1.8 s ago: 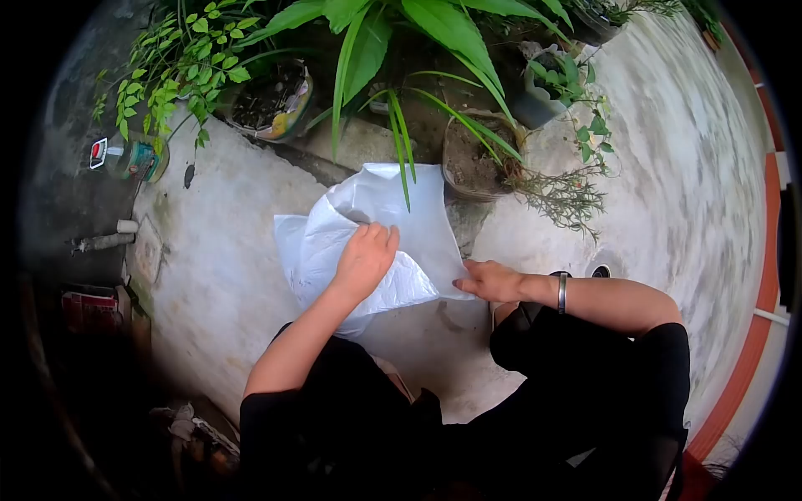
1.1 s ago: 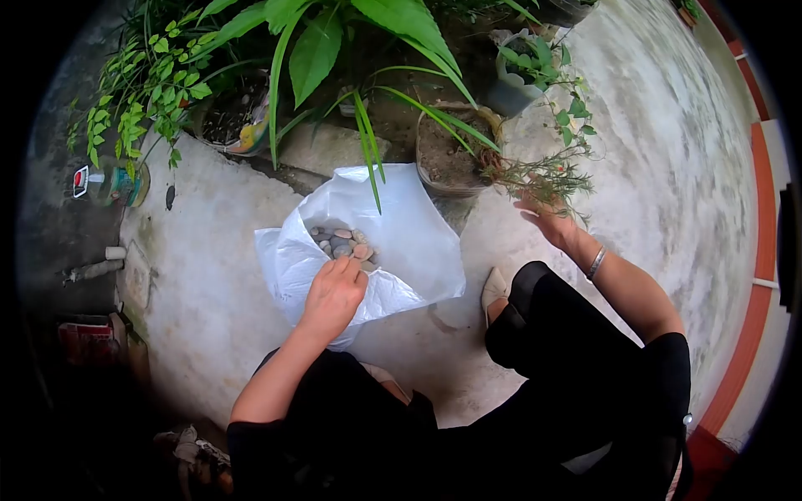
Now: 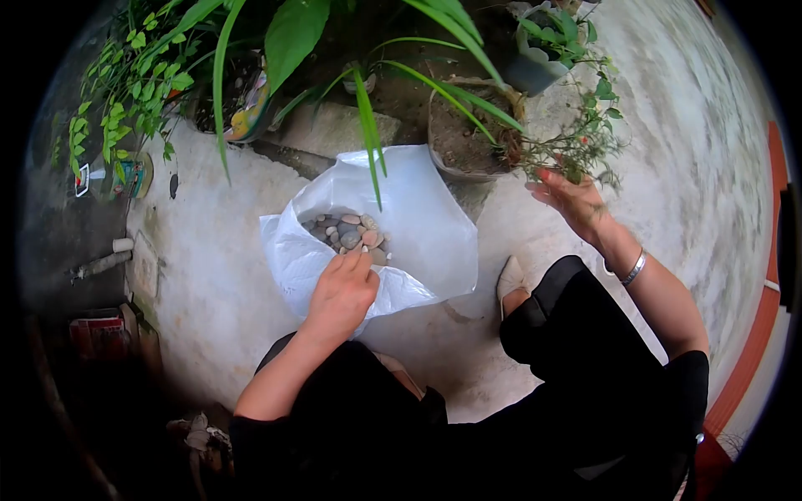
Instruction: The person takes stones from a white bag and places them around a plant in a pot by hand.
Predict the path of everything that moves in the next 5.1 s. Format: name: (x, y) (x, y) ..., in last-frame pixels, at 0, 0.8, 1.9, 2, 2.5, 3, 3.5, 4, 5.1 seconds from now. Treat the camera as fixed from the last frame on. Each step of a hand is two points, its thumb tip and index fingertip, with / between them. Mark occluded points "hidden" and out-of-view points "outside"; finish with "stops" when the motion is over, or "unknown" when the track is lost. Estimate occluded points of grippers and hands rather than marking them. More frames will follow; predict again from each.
white plastic bag: (371, 234) (338, 248) (349, 243) (345, 245) (338, 263) (347, 265) (348, 266) (343, 273) (349, 266)
trailing plant with thin leaves: (570, 150) (572, 168) stops
pale speckled round stone: (350, 238) (350, 238) (350, 238) (350, 238) (350, 238) (350, 238) (356, 237) (361, 237) (456, 144)
left hand: (366, 287)/(364, 286) (344, 334)/(337, 334) (366, 320)/(352, 318) (350, 327)/(342, 328) (351, 353)/(343, 355) (326, 341)/(324, 343) (327, 318)/(334, 304) (320, 308)/(331, 293) (330, 308)/(333, 299)
right hand: (547, 174)/(544, 157) (465, 279)/(451, 269) (403, 292)/(408, 273) (407, 255)/(398, 249) (375, 282)/(362, 256) (365, 287)/(353, 282) (352, 239)/(341, 228) (368, 245)/(363, 229) (469, 145)/(464, 127)

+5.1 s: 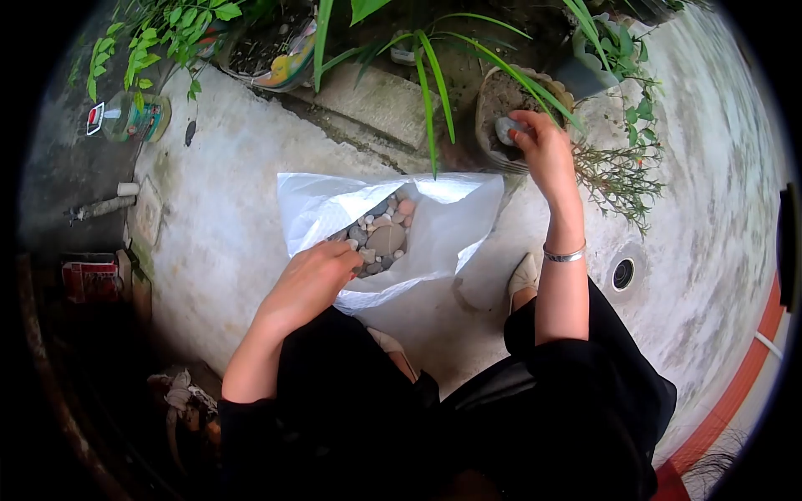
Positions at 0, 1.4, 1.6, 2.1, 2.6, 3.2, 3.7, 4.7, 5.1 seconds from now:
white plastic bag: (382, 234) (374, 233) (374, 234) (377, 233) (359, 240) (386, 225) stops
pale speckled round stone: (506, 130) (496, 142) stops
blue-gray round flat stone: hidden hidden hidden hidden (413, 242) (567, 71) (613, 103) (511, 82) (526, 70)
left hand: (350, 277)/(355, 268) (349, 270)/(353, 260) (350, 282)/(350, 280) (354, 278)/(351, 277) (348, 268)/(349, 267) (358, 280)/(358, 279) (520, 208)/(525, 159) (555, 195)/(539, 119) (520, 159)/(507, 136)
right hand: (519, 134)/(516, 115) (443, 247)/(437, 243) (399, 233)/(391, 235) (375, 208)/(374, 200) (419, 242)/(423, 236) (572, 64)/(567, 68) (619, 99)/(615, 105) (513, 77)/(517, 78) (531, 72)/(532, 63)

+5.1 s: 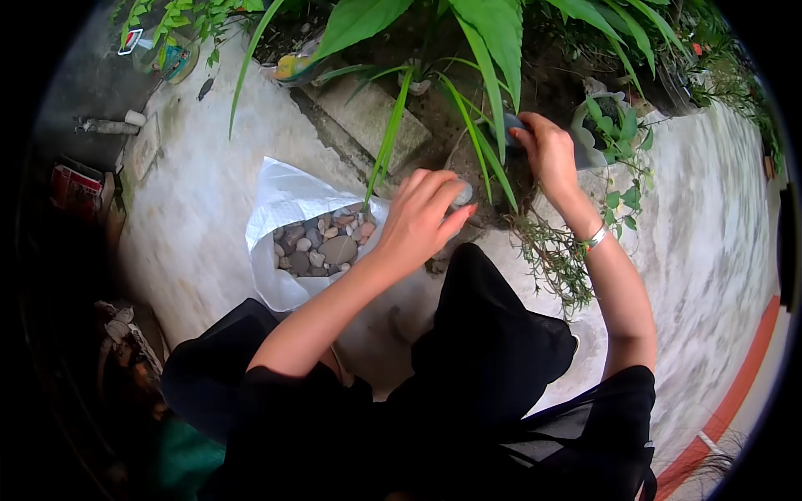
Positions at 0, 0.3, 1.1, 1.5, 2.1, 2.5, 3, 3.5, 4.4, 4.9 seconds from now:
blue-gray round flat stone: (510, 129) (492, 137) stops
tan flat stone with a white line: (338, 249) (338, 249) (338, 249) (338, 249) (348, 240) (355, 234) (365, 224) (448, 185) (380, 217) (380, 217)
left hand: (466, 213)/(460, 188) (449, 203)/(447, 187) (368, 200)/(368, 186) (315, 210)/(320, 196) (362, 242)/(360, 240) (365, 226)/(360, 221) (374, 236)/(367, 221) (448, 182)/(439, 158) (345, 230)/(345, 233) (350, 232)/(350, 235)
right hand: (513, 132)/(518, 123) (501, 136)/(503, 125) (501, 139)/(505, 131) (497, 145)/(492, 135) (550, 110)/(536, 86) (358, 377)/(356, 360) (382, 351)/(378, 343) (389, 362)/(387, 351) (407, 368)/(396, 348) (411, 369)/(400, 349)

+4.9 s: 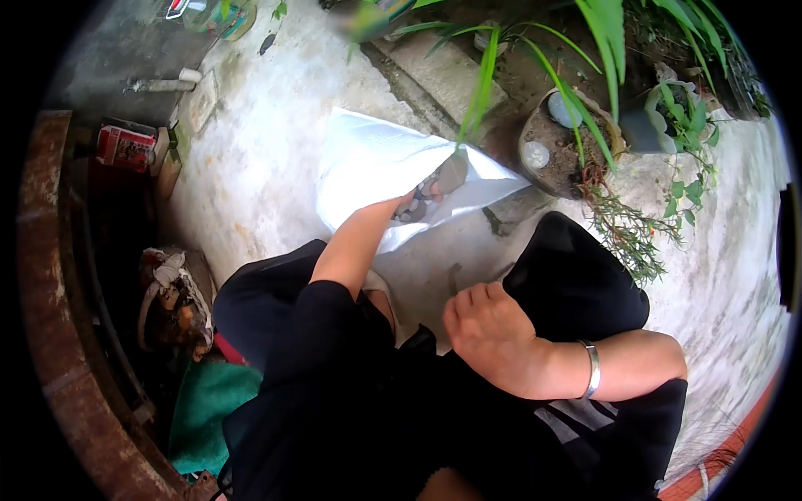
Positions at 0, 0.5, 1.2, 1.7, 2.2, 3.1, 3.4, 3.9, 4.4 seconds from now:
blue-gray oval stone: hidden (460, 182) (554, 138) (551, 133) (546, 134) (555, 133) (558, 133) (549, 132) (549, 132)
left hand: (420, 187)/(420, 189) (455, 185)/(454, 181) (547, 132)/(546, 119) (545, 125)/(552, 112) (537, 121)/(547, 112) (539, 143)/(550, 130) (545, 140)/(544, 134) (504, 162)/(502, 153) (397, 192)/(398, 179)

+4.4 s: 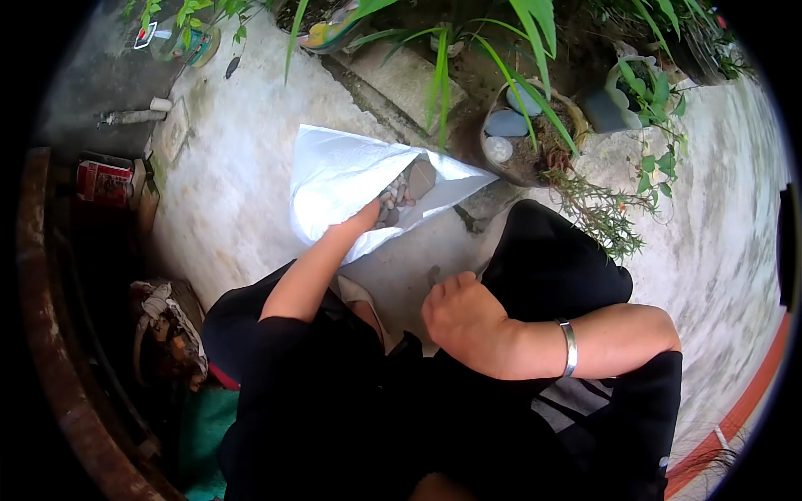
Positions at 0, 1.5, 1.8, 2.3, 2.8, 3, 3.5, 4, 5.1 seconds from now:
blue-gray oval stone: (506, 124) (518, 125) (515, 124) (515, 124) (521, 105) (534, 101) (557, 112) (571, 123) (567, 123)
left hand: (368, 201)/(369, 188) (512, 139)/(515, 115) (509, 140)/(511, 112) (512, 139)/(509, 108) (533, 108)/(509, 86) (548, 102)/(525, 78) (550, 124)/(554, 95) (553, 114)/(570, 108) (550, 107)/(562, 109)
right hand: (455, 320)/(451, 305) (419, 326)/(407, 305) (442, 302)/(407, 305) (432, 316)/(410, 309) (426, 313)/(421, 303) (420, 316)/(418, 308) (410, 323)/(402, 315) (412, 322)/(407, 314) (417, 321)/(407, 313)

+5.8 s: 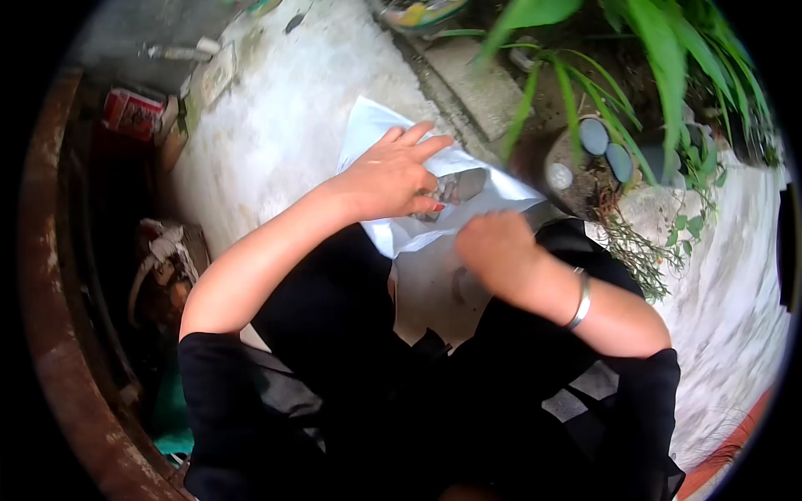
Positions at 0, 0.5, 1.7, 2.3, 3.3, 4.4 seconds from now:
left hand: (434, 188)/(426, 181) (389, 149)/(423, 129) (411, 152)/(439, 140) (413, 154)/(440, 142) (416, 154)/(441, 144) (406, 163)/(444, 137)
right hand: (480, 258)/(476, 256) (448, 196)/(448, 196) (576, 151)/(582, 133) (572, 151)/(581, 134) (570, 178)/(571, 152) (437, 190)/(428, 183)

